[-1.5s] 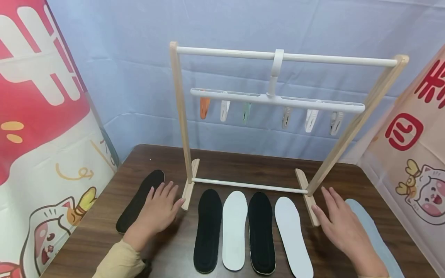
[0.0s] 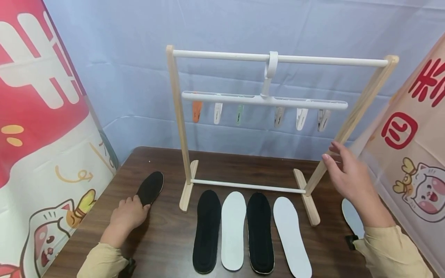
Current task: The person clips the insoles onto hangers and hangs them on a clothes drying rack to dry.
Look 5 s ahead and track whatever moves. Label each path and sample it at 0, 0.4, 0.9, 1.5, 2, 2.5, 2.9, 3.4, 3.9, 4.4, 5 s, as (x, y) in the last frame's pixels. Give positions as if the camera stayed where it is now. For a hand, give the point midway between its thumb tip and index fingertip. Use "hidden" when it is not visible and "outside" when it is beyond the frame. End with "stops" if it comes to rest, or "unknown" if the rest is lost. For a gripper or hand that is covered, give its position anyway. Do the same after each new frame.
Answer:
black insole: (141, 201) (142, 201) (142, 201) (142, 200) (142, 200) (142, 201) (142, 202) (144, 200) (146, 201) (151, 204) (155, 211)
left hand: (147, 201) (147, 202) (147, 203) (148, 204) (148, 202) (148, 202) (148, 201) (148, 197) (149, 196) (155, 197) (160, 204)
right hand: (333, 147) (337, 127) (335, 116) (327, 106) (323, 109) (327, 112) (327, 116) (326, 121) (325, 124) (326, 127) (324, 129)

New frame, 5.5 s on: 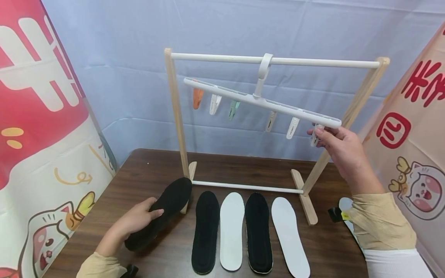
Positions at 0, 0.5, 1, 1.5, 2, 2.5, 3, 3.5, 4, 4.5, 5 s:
black insole: (161, 214) (173, 216) (185, 217) (194, 216) (201, 215) (208, 216) (214, 215) (219, 214) (226, 212) (230, 210) (236, 208)
left hand: (168, 209) (180, 210) (191, 211) (199, 209) (207, 211) (213, 213) (219, 213) (223, 212) (231, 209) (235, 208) (239, 206)

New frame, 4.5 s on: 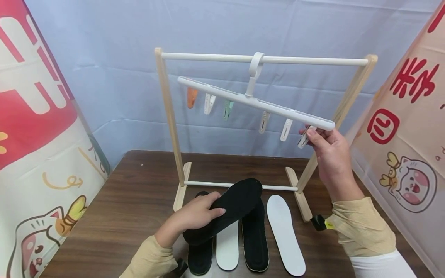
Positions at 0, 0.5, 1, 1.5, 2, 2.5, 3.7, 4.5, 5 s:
black insole: (225, 210) (230, 207) (234, 205) (239, 203) (245, 200) (250, 196) (257, 190) (263, 186) (266, 185)
left hand: (229, 207) (234, 206) (236, 204) (242, 201) (246, 200) (250, 196) (259, 190) (263, 187) (265, 185)

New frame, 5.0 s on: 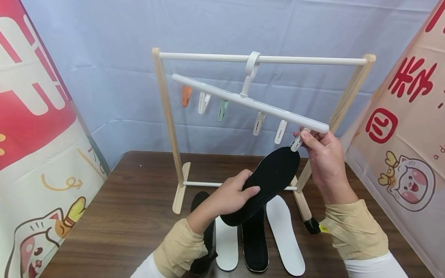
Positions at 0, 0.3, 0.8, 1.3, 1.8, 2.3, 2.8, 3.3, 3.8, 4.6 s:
black insole: (263, 185) (264, 183) (267, 182) (268, 182) (271, 184) (275, 182) (280, 177) (284, 175) stops
left hand: (262, 186) (263, 184) (266, 183) (268, 182) (270, 186) (267, 188) (251, 188) (230, 191) (220, 195) (209, 204)

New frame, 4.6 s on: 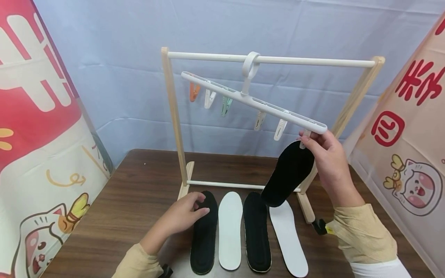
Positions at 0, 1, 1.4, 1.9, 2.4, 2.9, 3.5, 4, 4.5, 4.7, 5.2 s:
left hand: (212, 203) (203, 217) (203, 223) (202, 227) (204, 226) (203, 227) (205, 223) stops
right hand: (307, 134) (319, 145) (327, 148) (328, 149) (317, 149) (304, 147) (298, 141) (295, 138) (291, 135) (291, 133) (288, 129)

